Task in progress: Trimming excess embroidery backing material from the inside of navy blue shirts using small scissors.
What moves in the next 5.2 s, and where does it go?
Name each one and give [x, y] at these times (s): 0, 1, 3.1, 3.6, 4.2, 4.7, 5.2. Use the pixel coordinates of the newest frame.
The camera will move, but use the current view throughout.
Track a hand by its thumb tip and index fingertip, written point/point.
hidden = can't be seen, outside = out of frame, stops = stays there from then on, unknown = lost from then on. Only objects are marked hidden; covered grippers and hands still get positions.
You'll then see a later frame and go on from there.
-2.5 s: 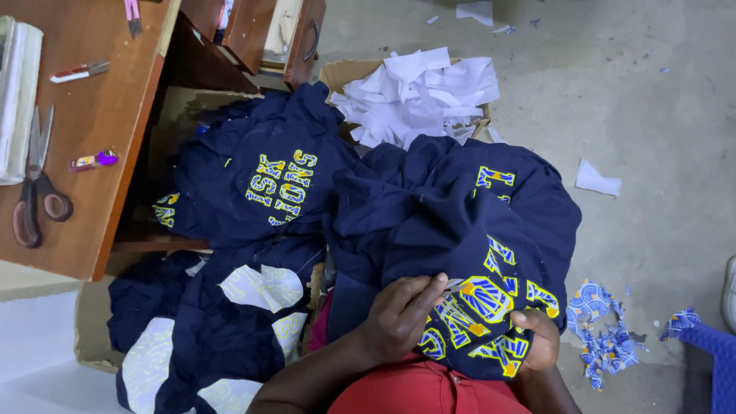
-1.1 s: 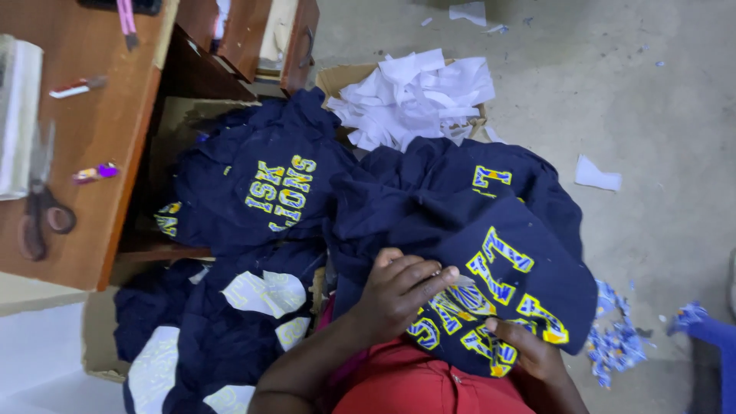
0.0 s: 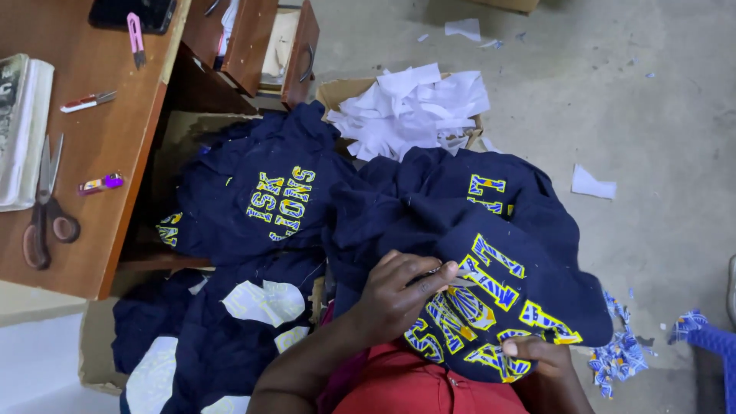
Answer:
small metal thread snips: [457, 279] [452, 281] [464, 283] [473, 287] [467, 287] [471, 283] [479, 292]
left hand: [442, 287]/[455, 266] [433, 293]/[449, 273] [444, 297]/[456, 274] [458, 299]/[469, 273] [442, 303]/[464, 281] [449, 296]/[468, 275] [467, 307]/[475, 277]
right hand: [507, 348]/[505, 309] [509, 354]/[506, 327] [486, 382]/[478, 356] [490, 398]/[483, 387] [507, 381]/[504, 370] [497, 342]/[494, 328] [499, 311]/[499, 291]

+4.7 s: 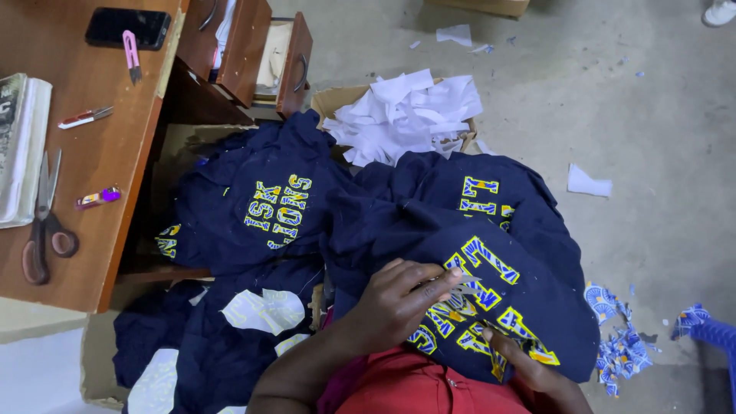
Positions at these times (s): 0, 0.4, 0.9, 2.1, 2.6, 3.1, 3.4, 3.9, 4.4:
navy shirt with ISK LIONS lettering: [483, 287] [479, 280] [476, 281] [479, 282] [476, 281] [474, 279] [474, 279] [464, 276] [464, 282]
small metal thread snips: [461, 284] [470, 293] [470, 294] [474, 295] [477, 297] [463, 289] [472, 293] [462, 280] [486, 317]
left hand: [441, 298]/[458, 276] [460, 309]/[466, 278] [464, 309]/[466, 280] [464, 313]/[470, 288] [465, 314]/[471, 289] [460, 311]/[458, 280] [461, 310]/[466, 285] [454, 301]/[455, 269] [474, 334]/[486, 309]
right hand: [494, 343]/[491, 329] [493, 311]/[492, 291] [487, 338]/[478, 312] [481, 338]/[474, 313] [481, 315]/[480, 298] [488, 325]/[475, 310] [489, 319]/[486, 301] [489, 375]/[468, 355] [537, 275]/[520, 266]

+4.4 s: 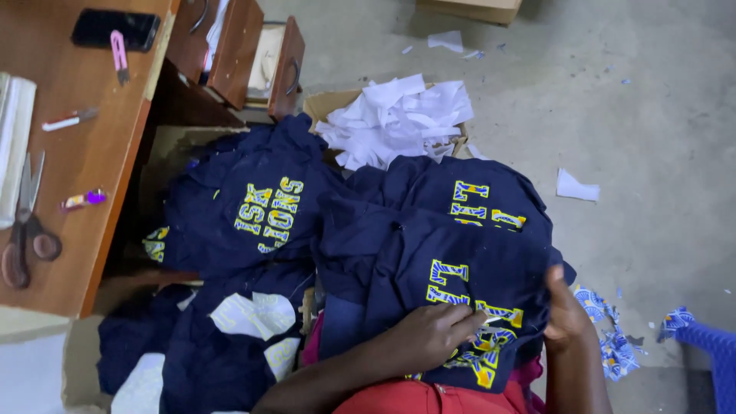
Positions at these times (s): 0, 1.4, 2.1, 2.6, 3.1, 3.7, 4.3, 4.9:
navy shirt with ISK LIONS lettering: [460, 287] [473, 293] [467, 290] [446, 279] [450, 283] [477, 272] [470, 261] [470, 260]
small metal thread snips: [483, 323] [475, 306] [468, 306] [429, 242] [404, 202] [476, 355] [456, 341] [465, 327]
left hand: [472, 341]/[484, 316] [462, 322]/[465, 294] [456, 319]/[463, 292] [445, 333]/[455, 339] [413, 219]/[415, 198] [468, 347]/[491, 347] [456, 331]/[474, 338] [445, 228]/[451, 207]
right hand: [532, 281]/[516, 272] [543, 314]/[518, 290] [544, 312]/[512, 291] [485, 323]/[473, 326] [499, 328]/[493, 331] [574, 237]/[545, 230] [505, 319]/[511, 302] [502, 320]/[508, 306]

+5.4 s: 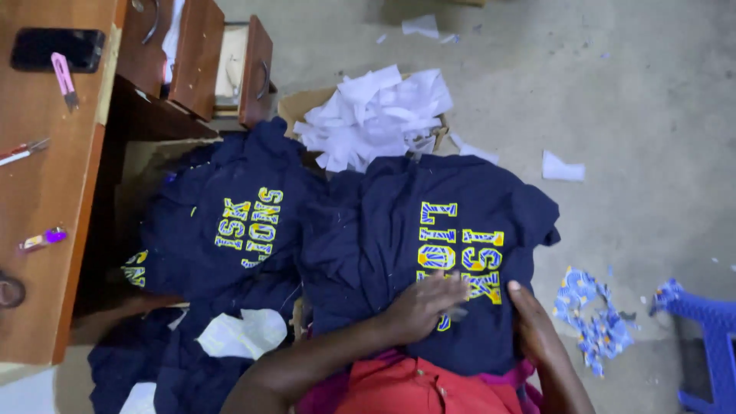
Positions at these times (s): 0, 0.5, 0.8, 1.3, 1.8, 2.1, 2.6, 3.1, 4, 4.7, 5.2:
navy shirt with ISK LIONS lettering: [449, 255] [446, 261] [461, 262] [460, 267] [461, 271] [465, 275] [463, 271] [468, 272] [469, 266] [467, 268] [466, 283]
small metal thread snips: [455, 310] [448, 350] [369, 243] [416, 293] [420, 302] [416, 298] [415, 294] [417, 316] [418, 323] [426, 325] [439, 302]
left hand: [452, 310]/[468, 292] [448, 352]/[475, 346] [379, 248]/[374, 225] [413, 311]/[416, 284] [409, 310]/[417, 296] [405, 308]/[414, 292] [405, 305]/[413, 288] [406, 324]/[415, 307] [407, 331]/[416, 319] [415, 330]/[423, 320] [432, 317]/[437, 293]
right hand: [512, 286]/[493, 291] [476, 290]/[466, 293] [489, 289]/[468, 280] [496, 290]/[478, 285] [502, 292]/[480, 281] [501, 301]/[487, 288] [504, 297]/[483, 280] [511, 290]/[493, 274] [517, 311]/[501, 292] [502, 304]/[487, 279] [472, 316]/[473, 300]

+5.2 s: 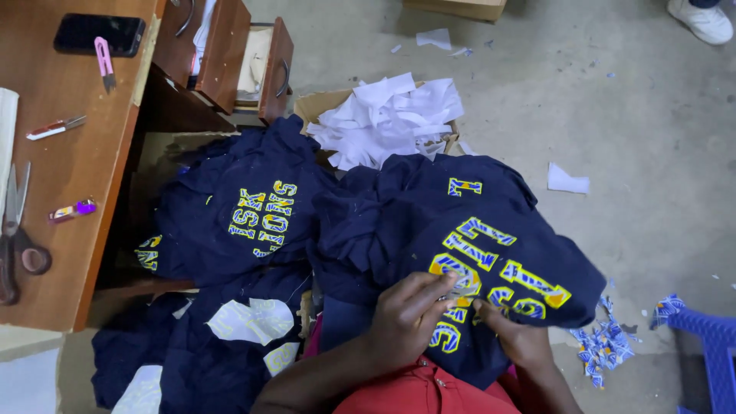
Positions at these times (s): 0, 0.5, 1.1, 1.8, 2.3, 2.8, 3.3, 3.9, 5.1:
navy shirt with ISK LIONS lettering: [477, 276] [483, 272] [479, 274] [479, 273] [478, 276] [444, 265] [461, 277] [460, 287] [475, 280]
small metal thread snips: [454, 289] [465, 292] [468, 292] [468, 294] [460, 284] [424, 251] [454, 334] hidden [444, 279]
left hand: [446, 303]/[452, 279] [455, 304]/[463, 282] [457, 304]/[465, 281] [450, 305]/[462, 285] [448, 296]/[460, 275] [406, 266]/[401, 255] [446, 339]/[468, 330] [392, 245]/[383, 212] [436, 296]/[438, 270]
right hand: [483, 308]/[484, 293] [496, 298]/[485, 280] [496, 308]/[485, 300] [490, 316]/[483, 294] [484, 328]/[472, 313] [458, 313]/[453, 306] [493, 261]/[478, 276] [495, 311]/[485, 303] [517, 325]/[500, 284]

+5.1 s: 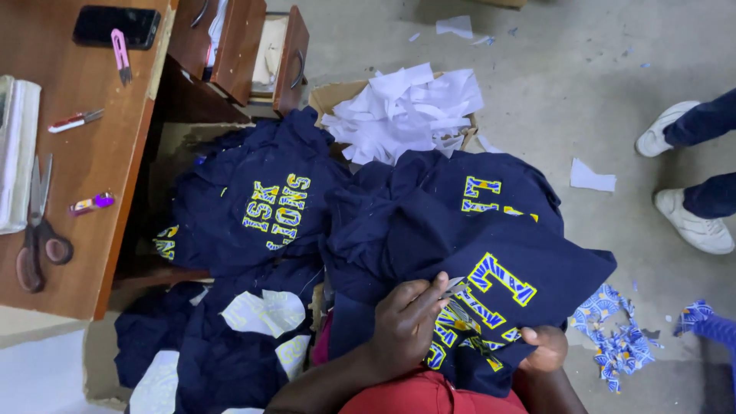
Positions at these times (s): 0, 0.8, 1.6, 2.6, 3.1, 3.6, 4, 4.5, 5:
navy shirt with ISK LIONS lettering: [483, 287] [488, 286] [489, 292] [487, 293] [487, 292] [487, 292] [491, 286] [487, 285] [480, 247]
small metal thread snips: [451, 286] [453, 291] [461, 296] [462, 300] [464, 298] [464, 295] [469, 297] [458, 270] [507, 349]
left hand: [442, 303]/[445, 277] [440, 304]/[449, 281] [451, 310]/[456, 284] [452, 313]/[460, 287] [449, 313]/[461, 287] [447, 305]/[459, 284] [455, 314]/[463, 286] [453, 285]/[459, 258] [490, 350]/[527, 352]
right hand: [525, 335]/[509, 292] [521, 343]/[502, 301] [488, 334]/[483, 311] [490, 339]/[493, 307] [493, 340]/[496, 309] [494, 341]/[493, 304] [499, 331]/[490, 311] [522, 298]/[500, 289] [542, 212]/[547, 228]

